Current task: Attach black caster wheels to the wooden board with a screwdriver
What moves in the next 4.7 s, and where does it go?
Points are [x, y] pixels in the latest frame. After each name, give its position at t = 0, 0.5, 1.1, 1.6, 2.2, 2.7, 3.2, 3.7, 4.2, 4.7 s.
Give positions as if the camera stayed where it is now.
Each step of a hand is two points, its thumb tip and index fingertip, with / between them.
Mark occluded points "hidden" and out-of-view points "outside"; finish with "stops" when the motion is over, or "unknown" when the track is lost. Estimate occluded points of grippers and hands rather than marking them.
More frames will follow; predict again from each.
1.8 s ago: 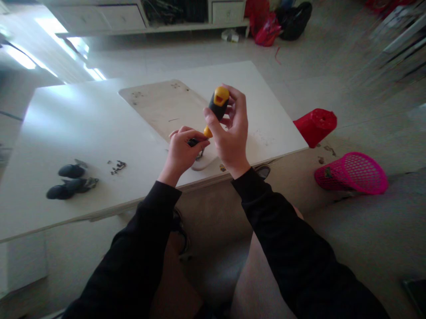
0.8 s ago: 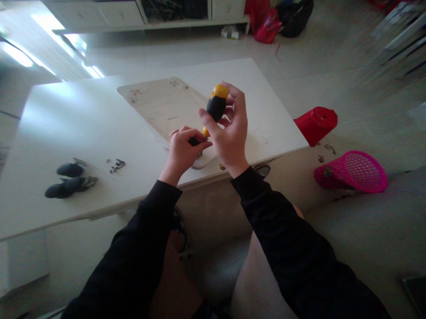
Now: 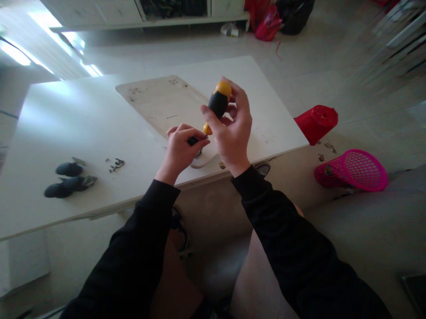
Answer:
yellow and black screwdriver: [216, 106] [220, 105] [220, 107] [223, 109] [223, 109] [224, 109] [224, 110] [226, 109] stops
left hand: [205, 140]/[205, 141] [205, 142]/[204, 140] [191, 151]/[192, 151] [197, 156]/[199, 156] [198, 157]/[199, 155] [204, 159]/[202, 154] [202, 159]/[201, 155] [203, 159]/[201, 153] stops
right hand: [202, 104]/[219, 72] [204, 100]/[227, 66] [207, 103]/[226, 76] [210, 103]/[227, 80] [210, 104]/[225, 85] [212, 105]/[226, 86] [212, 105]/[226, 92] [214, 102]/[229, 86] [215, 103]/[231, 86] [218, 102]/[235, 84]

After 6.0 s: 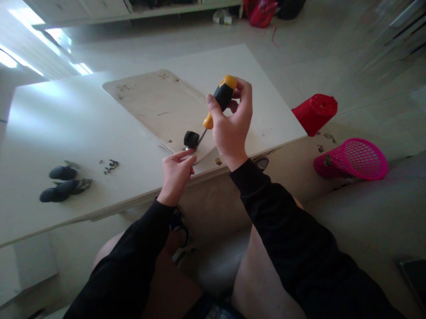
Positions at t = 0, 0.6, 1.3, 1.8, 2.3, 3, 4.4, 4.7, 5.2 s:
yellow and black screwdriver: [220, 100] [220, 101] [221, 100] [232, 97] [231, 98] [222, 92] [189, 101] [181, 105] [180, 107]
small metal screw: [196, 150] [196, 149] [198, 148] [127, 130] [97, 166] hidden hidden hidden hidden
left hand: [197, 157]/[195, 150] [193, 151]/[195, 149] [195, 149]/[195, 155] [126, 128]/[127, 132] [98, 167]/[98, 169] [161, 151]/[165, 150] [207, 169]/[201, 150] [209, 170]/[199, 150] [211, 169]/[202, 146]
right hand: [208, 93]/[223, 82] [207, 91]/[222, 76] [212, 92]/[225, 81] [226, 89]/[240, 74] [219, 93]/[237, 80] [218, 86]/[242, 65] [175, 94]/[202, 62] [168, 101]/[190, 63] [167, 109]/[185, 65]

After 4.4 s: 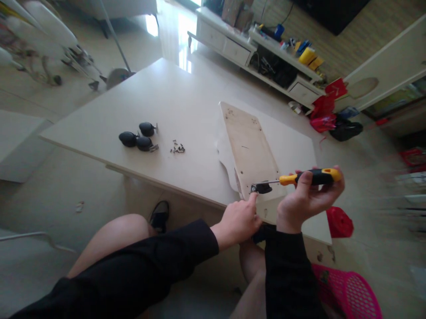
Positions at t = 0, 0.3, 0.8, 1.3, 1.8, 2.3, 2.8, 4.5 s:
right hand: [305, 172]/[332, 169] [298, 173]/[328, 166] [296, 178]/[331, 169] [298, 178]/[331, 172] [298, 176]/[328, 172] [299, 176]/[330, 172] [304, 178]/[334, 171] unknown

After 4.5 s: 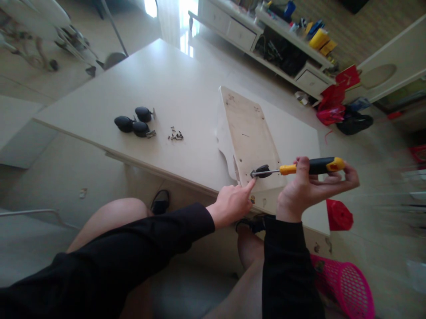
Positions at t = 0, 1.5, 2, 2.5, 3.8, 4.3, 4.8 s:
yellow and black screwdriver: hidden [304, 160] hidden hidden [306, 158] [314, 160] [320, 165]
left hand: [248, 199]/[253, 178] [247, 199]/[252, 178] [248, 199]/[253, 178] [247, 200]/[253, 178] [247, 200]/[253, 177] [248, 200]/[253, 177] [249, 178]/[248, 170]

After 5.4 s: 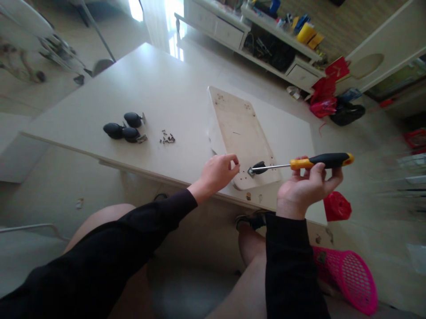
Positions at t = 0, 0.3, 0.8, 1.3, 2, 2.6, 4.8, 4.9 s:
yellow and black screwdriver: [315, 162] [310, 166] [297, 181] [280, 171] [260, 172] [239, 173] [264, 252] [259, 249]
black caster wheel: [258, 168] [258, 168] [258, 168] [261, 169] [239, 169] [219, 169] hidden hidden
small metal screw: [239, 166] [208, 145] [173, 139] hidden hidden hidden hidden hidden
left hand: [236, 166]/[237, 167] [206, 145]/[206, 146] [172, 140]/[170, 140] [200, 150]/[201, 147] [225, 169]/[224, 161] [214, 179]/[213, 168] [202, 239]/[197, 236] [207, 241]/[202, 240]
right hand: [314, 165]/[336, 161] [312, 169]/[327, 161] [292, 170]/[296, 172] [264, 165]/[280, 168] unknown

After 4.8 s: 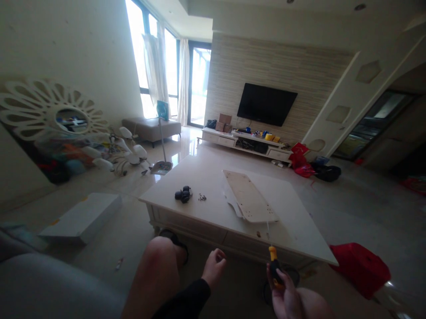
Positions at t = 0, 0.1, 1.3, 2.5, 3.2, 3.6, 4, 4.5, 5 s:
yellow and black screwdriver: [274, 265] [271, 265] [236, 268] hidden hidden hidden hidden hidden hidden
left hand: [230, 262]/[226, 261] [234, 263]/[230, 264] [229, 258]/[230, 245] [233, 256]/[230, 258] [233, 262]/[233, 262] stops
right hand: [276, 269]/[277, 269] [271, 272]/[271, 269] [241, 272]/[240, 267] [240, 271]/[239, 271] [238, 270]/[237, 274] stops

